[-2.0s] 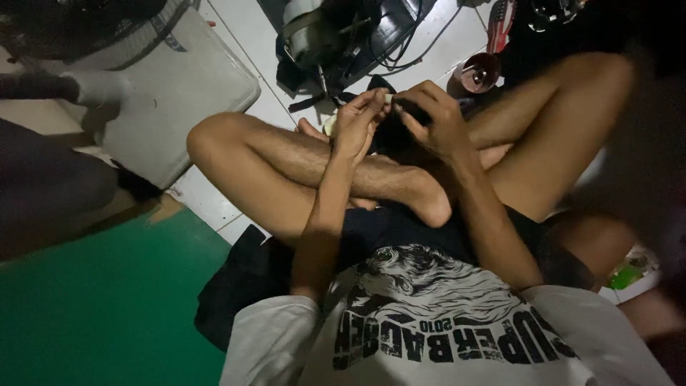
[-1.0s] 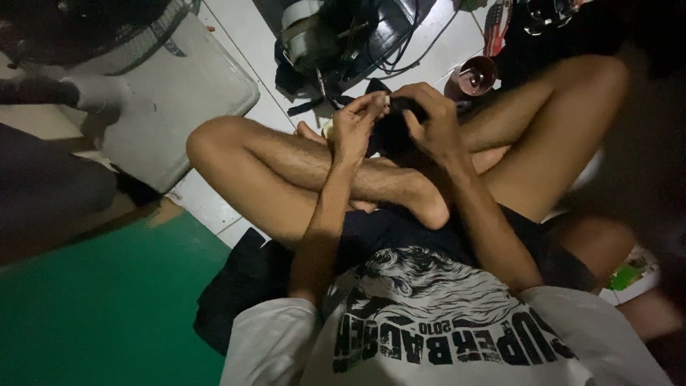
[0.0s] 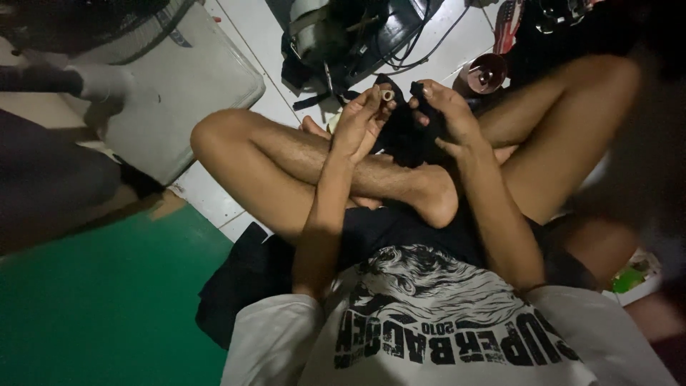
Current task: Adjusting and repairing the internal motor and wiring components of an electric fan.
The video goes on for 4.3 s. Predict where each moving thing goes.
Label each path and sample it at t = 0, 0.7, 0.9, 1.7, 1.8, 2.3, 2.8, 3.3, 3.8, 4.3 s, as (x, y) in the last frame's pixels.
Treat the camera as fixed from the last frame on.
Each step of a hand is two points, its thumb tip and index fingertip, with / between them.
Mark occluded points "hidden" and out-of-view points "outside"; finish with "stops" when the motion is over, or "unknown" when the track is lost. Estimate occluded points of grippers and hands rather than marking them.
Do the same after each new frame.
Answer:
small white plastic bushing: (388, 95) (394, 94) (400, 94) stops
left hand: (375, 91)/(386, 87) (396, 100)/(386, 77) (398, 101)/(388, 81) (405, 107)/(403, 83) (405, 106)/(402, 80) (392, 96)/(392, 86) (395, 97)/(397, 89) (396, 98)/(398, 91) stops
right hand: (427, 89)/(416, 87) (407, 102)/(416, 91) (401, 120)/(400, 107) (405, 99)/(407, 94) (409, 95)/(409, 93) (409, 95)/(413, 93) (403, 103)/(405, 94) (403, 104)/(406, 94) (414, 94)/(412, 89) (409, 96)/(407, 91)

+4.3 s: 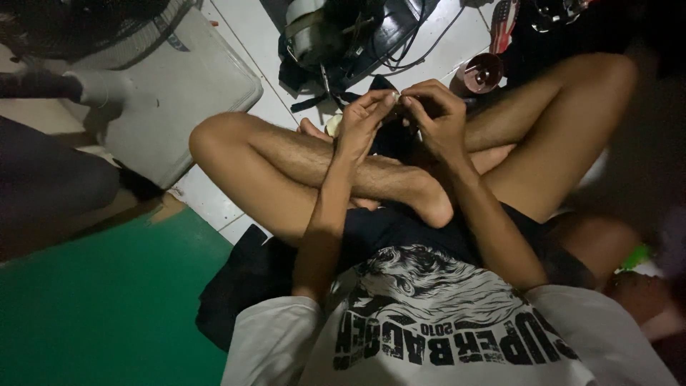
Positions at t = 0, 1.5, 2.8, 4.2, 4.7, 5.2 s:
left hand: (397, 98)/(398, 90) (400, 108)/(397, 98) (399, 101)/(389, 88) (399, 112)/(399, 104) (398, 112)/(397, 105) (402, 117)/(400, 111)
right hand: (404, 97)/(402, 92) (396, 114)/(397, 97) (408, 105)/(404, 91) (408, 99)/(408, 99) (399, 113)/(400, 100) (401, 113)/(400, 103)

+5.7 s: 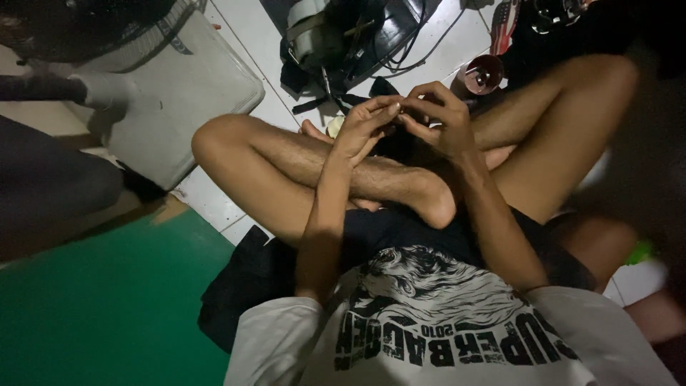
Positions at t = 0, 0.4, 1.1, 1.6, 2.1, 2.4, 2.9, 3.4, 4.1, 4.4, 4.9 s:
small white plastic bushing: (398, 106) (394, 106) (399, 103) (399, 104) (395, 102) (397, 99) (393, 96) (397, 100) (399, 103) (412, 95) (408, 96)
left hand: (395, 109)/(401, 99) (392, 109)/(397, 105) (383, 102)/(397, 98) (384, 101)/(397, 99) (389, 106)/(397, 99) (392, 103)/(398, 95) (390, 101)/(394, 94) (395, 106)/(397, 94) (403, 109)/(399, 93) (384, 112)/(387, 107) (310, 45)/(305, 42)
right hand: (400, 112)/(400, 101) (397, 113)/(397, 101) (395, 118)/(402, 93) (396, 116)/(401, 96) (396, 115)/(400, 100) (400, 108)/(403, 104) (398, 107)/(395, 103) (400, 107)/(403, 90) (401, 111)/(401, 101) (413, 100)/(414, 90) (407, 106)/(410, 91)

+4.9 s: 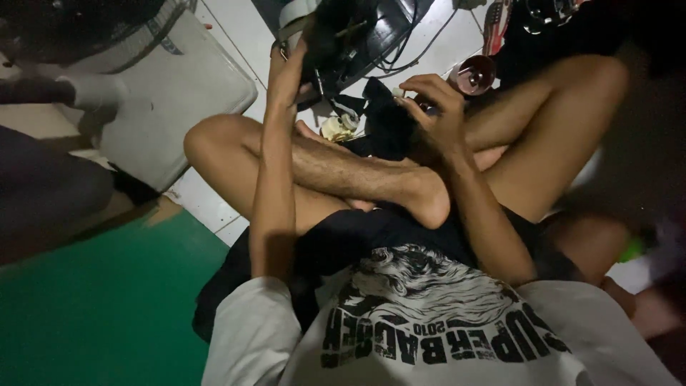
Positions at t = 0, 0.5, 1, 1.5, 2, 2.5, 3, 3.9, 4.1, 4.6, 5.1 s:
small white plastic bushing: (399, 93) (394, 93) (398, 95) (402, 70) (387, 83) (376, 89) (374, 87) hidden hidden hidden (338, 70)
silver fan motor: (308, 29) (306, 30) (267, 40) (316, 57) (322, 62) (336, 67) (336, 64) (297, 57) (283, 50) (298, 70) (292, 56)
black plastic fan neck bracket: hidden hidden hidden hidden hidden hidden hidden (361, 79) (354, 73) (363, 74) (393, 75)
left hand: (300, 42)/(295, 40) (299, 31)/(307, 27) (257, 58)/(272, 38) (320, 96)/(308, 66) (332, 105)/(306, 55) (345, 110)/(316, 69) (340, 109)/(317, 67) (276, 78)/(294, 42) (252, 70)/(294, 22) (266, 87)/(303, 24) (300, 102)/(285, 44)
right hand: (398, 103)/(401, 88) (393, 103)/(396, 89) (397, 106)/(402, 89) (403, 82)/(408, 59) (392, 93)/(392, 74) (378, 93)/(380, 81) (379, 97)/(387, 63) (391, 116)/(390, 104) (391, 117)/(388, 101) (362, 95)/(367, 53) (398, 66)/(402, 36)

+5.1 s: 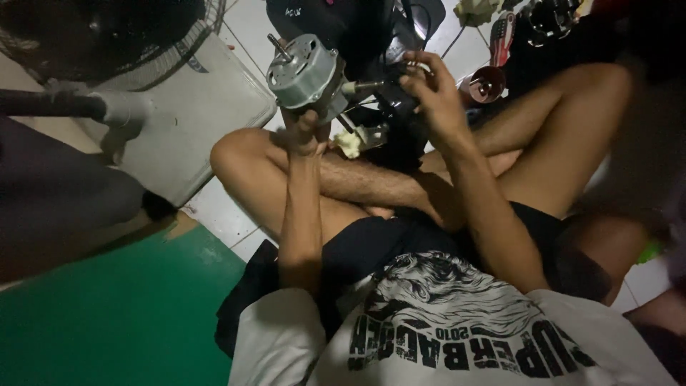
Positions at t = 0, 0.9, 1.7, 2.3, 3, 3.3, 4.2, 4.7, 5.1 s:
small white plastic bushing: (348, 88) (348, 84) (313, 70) (322, 65) (332, 68) (334, 73) hidden hidden hidden
silver fan motor: (307, 77) (286, 88) (250, 99) (258, 95) (270, 97) (272, 100) outside outside outside
black plastic fan neck bracket: (400, 91) (413, 89) (390, 25) (390, 17) (376, 44) (373, 50) (367, 60) (368, 53) (383, 43)
left hand: (314, 118)/(299, 67) (320, 137)/(268, 90) (314, 119)/(197, 110) (326, 123)/(195, 74) (328, 132)/(198, 76) (330, 137)/(204, 82) (327, 62)/outside outside outside
right hand: (404, 83)/(407, 56) (435, 87)/(414, 61) (428, 2)/(402, 24) (428, 11)/(403, 13) (410, 33)/(384, 23) (402, 43)/(378, 30) (393, 55)/(368, 36) (415, 21)/(371, 13) (431, 12)/(372, 7)

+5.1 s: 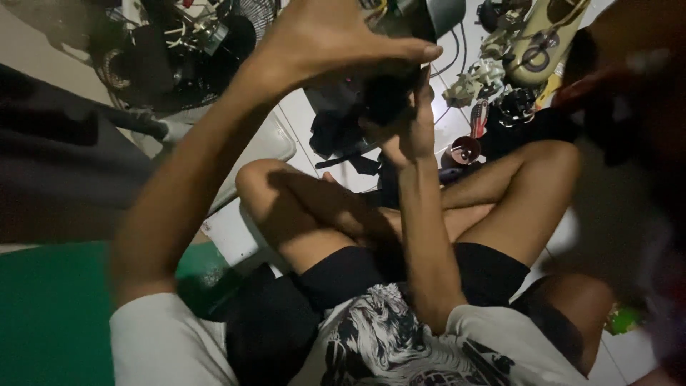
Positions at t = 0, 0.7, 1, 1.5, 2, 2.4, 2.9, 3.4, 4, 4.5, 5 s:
small white plastic bushing: hidden hidden hidden hidden (368, 37) (358, 71) (362, 89) (354, 86) (352, 91) (353, 76) (353, 76)
silver fan motor: (413, 16) (399, 29) (400, 28) outside (321, 6) (309, 46) (307, 73) (305, 77) (304, 83) (302, 73) (302, 73)
black plastic fan neck bracket: (388, 94) (384, 112) (381, 108) (412, 85) (394, 66) (387, 89) (396, 93) (395, 85) (392, 93) (391, 82) (391, 84)
left hand: (426, 57)/(381, 21) (412, 75)/outside (412, 79)/outside (421, 53)/outside (336, 24)/outside (322, 112)/outside (327, 131)/(304, 27) (327, 121)/(302, 63) (328, 116)/(305, 69) (322, 98)/(301, 57) (324, 101)/(298, 54)
right hand: (426, 75)/(382, 68) (420, 93)/(385, 80) (422, 92)/(391, 83) (447, 63)/(424, 47) (408, 87)/(385, 26) (383, 108)/(372, 57) (397, 123)/(388, 72) (405, 111)/(434, 62) (403, 110)/(422, 79) (401, 110)/(430, 72) (400, 111)/(427, 77)

